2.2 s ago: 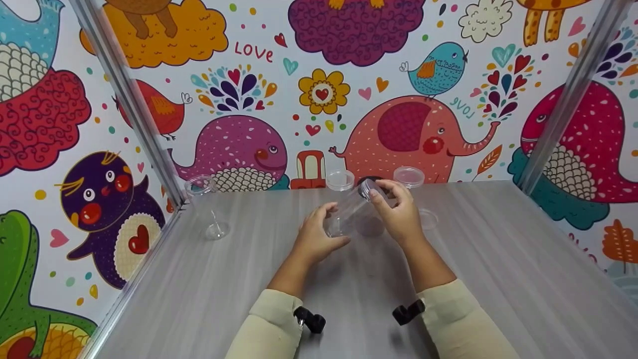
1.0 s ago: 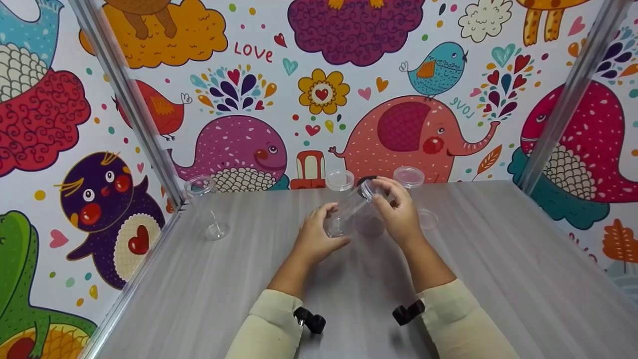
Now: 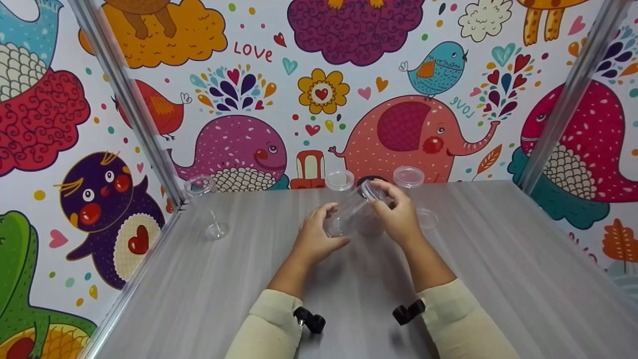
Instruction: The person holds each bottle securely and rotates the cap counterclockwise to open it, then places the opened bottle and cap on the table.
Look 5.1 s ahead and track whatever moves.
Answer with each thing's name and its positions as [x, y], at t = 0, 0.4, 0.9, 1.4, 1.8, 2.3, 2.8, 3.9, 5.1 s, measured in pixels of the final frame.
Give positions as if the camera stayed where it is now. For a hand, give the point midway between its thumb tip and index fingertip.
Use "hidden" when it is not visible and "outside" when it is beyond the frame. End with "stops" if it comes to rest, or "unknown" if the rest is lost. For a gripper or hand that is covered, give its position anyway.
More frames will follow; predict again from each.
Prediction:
clear plastic bottle: [350, 210] [350, 210] [349, 210] [335, 201] [310, 190] [281, 192] [249, 199] stops
clear screw cap: [372, 191] [372, 190] [375, 190] [385, 186] [387, 185] [419, 185] [457, 195] [450, 215] [450, 216]
left hand: [344, 225] [344, 225] [344, 226] [330, 216] [310, 208] [281, 210] [252, 217] [243, 217] [256, 230]
right hand: [371, 196] [371, 194] [372, 193] [385, 186] [386, 186] [423, 181] [462, 190] [457, 218] [454, 200]

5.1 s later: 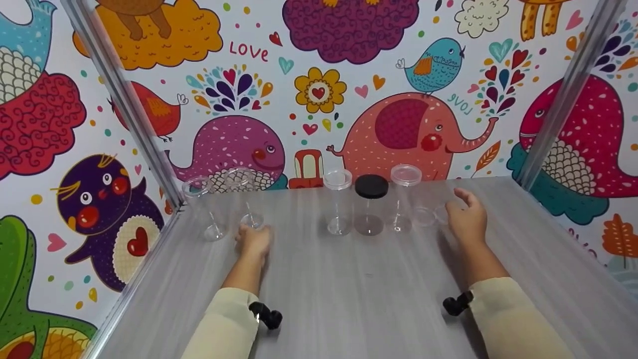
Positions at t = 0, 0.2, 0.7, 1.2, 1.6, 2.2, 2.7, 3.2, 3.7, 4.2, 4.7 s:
clear plastic bottle: [338, 207] [338, 207] [338, 207] [338, 207] [338, 207] [338, 207] [330, 202] [336, 205] [343, 210] [348, 214] [351, 215]
clear screw cap: [338, 178] [338, 178] [338, 178] [338, 178] [338, 178] [337, 178] [338, 175] [349, 182] [362, 191] [370, 195] [372, 196]
left hand: [255, 230] [279, 228] [317, 224] [328, 221] [337, 217] [337, 214] [327, 214] [330, 218] [336, 222] [344, 226] [346, 228]
right hand: [453, 197] [445, 191] [426, 182] [415, 181] [405, 181] [399, 186] [392, 188] [385, 189] [377, 195] [370, 200] [371, 201]

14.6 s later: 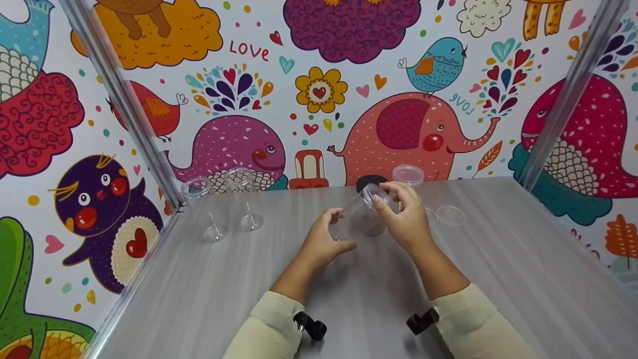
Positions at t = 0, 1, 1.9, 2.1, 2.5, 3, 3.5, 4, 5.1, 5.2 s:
clear plastic bottle: [354, 216] [353, 216] [353, 216] [353, 216] [352, 214] [353, 216] [352, 215] [352, 216] [343, 211] [337, 209]
left hand: [349, 231] [349, 230] [349, 231] [349, 230] [348, 230] [350, 230] [349, 229] [350, 230] [338, 226] [334, 224]

